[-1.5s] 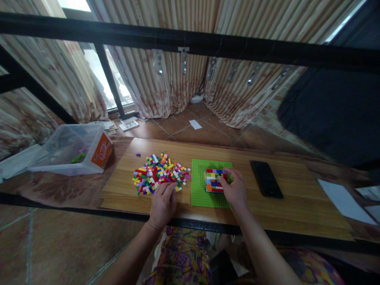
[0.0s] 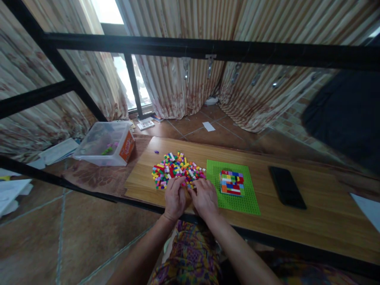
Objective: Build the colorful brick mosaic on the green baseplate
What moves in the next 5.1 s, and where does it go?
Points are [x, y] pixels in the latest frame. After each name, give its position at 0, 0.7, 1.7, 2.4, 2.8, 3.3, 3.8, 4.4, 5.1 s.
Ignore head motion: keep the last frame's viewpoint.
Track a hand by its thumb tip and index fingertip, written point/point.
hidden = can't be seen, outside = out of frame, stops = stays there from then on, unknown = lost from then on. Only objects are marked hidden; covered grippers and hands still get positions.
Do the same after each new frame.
small yellow brick: hidden [197, 187] [195, 189] [246, 189] [242, 181] [239, 182] [238, 179] [238, 177] hidden
left hand: [181, 185]/[186, 179] [194, 192]/[195, 184] [191, 192]/[194, 188] [182, 174]/[182, 171] [182, 174]/[181, 171] [181, 176]/[181, 172] stops
right hand: [191, 188]/[191, 187] [199, 184]/[196, 182] [196, 187]/[196, 185] [246, 188]/[246, 188] [242, 181]/[240, 181] [242, 182]/[240, 182] [240, 181]/[237, 180] [239, 177]/[241, 174] [237, 177]/[240, 174]

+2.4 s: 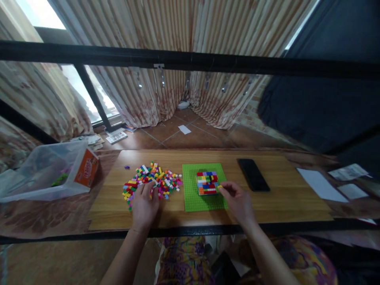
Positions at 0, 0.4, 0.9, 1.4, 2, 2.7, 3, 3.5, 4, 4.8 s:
small yellow brick: [220, 188] [215, 180] [214, 181] [212, 179] [212, 177] hidden hidden hidden hidden hidden
right hand: [219, 187]/[220, 186] [215, 181]/[214, 181] [216, 182]/[214, 182] [214, 181]/[212, 180] [213, 177]/[215, 173] [211, 177]/[214, 173] [210, 177]/[211, 173] [209, 178]/[210, 173] [210, 175]/[210, 175] [208, 175]/[210, 177]

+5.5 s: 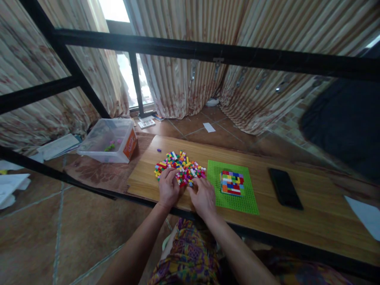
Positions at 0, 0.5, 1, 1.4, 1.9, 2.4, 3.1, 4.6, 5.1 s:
small white brick: hidden [205, 184] [249, 186] [242, 181] [241, 181] hidden hidden hidden hidden
small pink brick: hidden hidden hidden hidden hidden hidden hidden [215, 193] [200, 189]
left hand: [174, 177]/[180, 172] [176, 175]/[181, 172] [178, 175]/[182, 172] [179, 174]/[182, 172] [180, 174]/[183, 172] [180, 175]/[182, 173] [179, 181]/[183, 178] [182, 183]/[185, 181] [182, 183]/[186, 181]
right hand: [189, 187]/[190, 184] [206, 188]/[202, 186] [251, 188]/[249, 185] [244, 181]/[243, 181] [242, 180]/[242, 180] [245, 179]/[244, 180] [214, 190]/[209, 188] [217, 194]/[215, 191] [204, 189]/[199, 190]

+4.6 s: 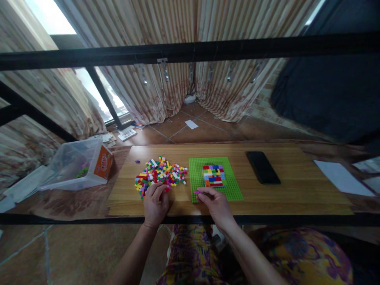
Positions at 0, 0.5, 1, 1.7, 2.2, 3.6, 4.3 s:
small pink brick: [197, 192] [183, 191] hidden hidden hidden hidden hidden
long white brick: hidden hidden hidden [153, 164] [155, 164] [184, 203] [179, 197]
blue, yellow and green brick cluster: hidden hidden hidden hidden [152, 167] [178, 198] [177, 188]
left hand: [165, 191]/[168, 188] [165, 191]/[169, 187] [166, 192]/[170, 189] [166, 194]/[169, 189] [166, 194]/[170, 190] [175, 193]/[173, 204] [175, 188]/[176, 192]
right hand: [198, 193]/[197, 190] [187, 191]/[183, 193] [177, 177]/[174, 176] [157, 164]/[154, 159] [156, 168]/[154, 163] [179, 193]/[181, 193] [179, 188]/[180, 188]

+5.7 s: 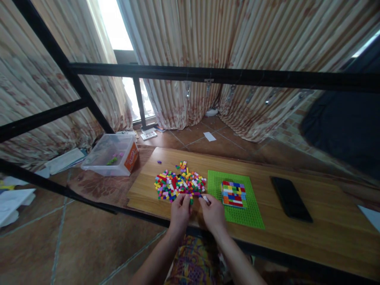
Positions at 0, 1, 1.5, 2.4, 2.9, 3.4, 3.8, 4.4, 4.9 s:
long white brick: [205, 199] [204, 203] [204, 189] [206, 201] [205, 202] [217, 205] [233, 211] [257, 210] [254, 204]
blue, yellow and green brick cluster: [191, 200] [193, 199] [188, 193] [194, 206] hidden hidden hidden hidden hidden
left hand: [192, 193]/[191, 202] [196, 198]/[197, 203] [189, 190]/[189, 197] [195, 199]/[196, 206] [194, 201]/[195, 199] [191, 200]/[192, 191] [180, 207]/[179, 203] [181, 200]/[181, 196] [205, 213]/[207, 207]
right hand: [199, 197]/[197, 199] [196, 200]/[195, 204] [198, 189]/[196, 188] [195, 198]/[193, 202] [201, 200]/[199, 199] [208, 204]/[207, 200] [236, 211]/[231, 204] [257, 213]/[256, 207] [256, 205]/[253, 204]

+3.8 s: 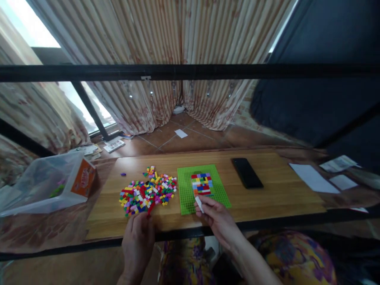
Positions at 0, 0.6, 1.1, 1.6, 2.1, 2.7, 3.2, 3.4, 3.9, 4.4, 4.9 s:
long white brick: [199, 204] [221, 196] [219, 190] [203, 185] stops
left hand: [151, 219]/[149, 215] [151, 211]/[152, 206] [177, 215]/[179, 208] [196, 197]/[199, 185] [197, 196]/[201, 184] [197, 197]/[201, 186] [188, 212]/[189, 195] [162, 217]/[163, 203] [131, 211]/[133, 201] [130, 218]/[127, 203] [132, 218]/[126, 203]
right hand: [201, 204]/[198, 198] [220, 198]/[220, 193] [220, 191]/[219, 191] [209, 184]/[207, 183] [208, 182]/[211, 180] [207, 181]/[209, 179] [209, 179]/[209, 180] [209, 181]/[210, 181] [214, 180]/[214, 181] [147, 208]/[144, 205] [132, 203]/[134, 202]

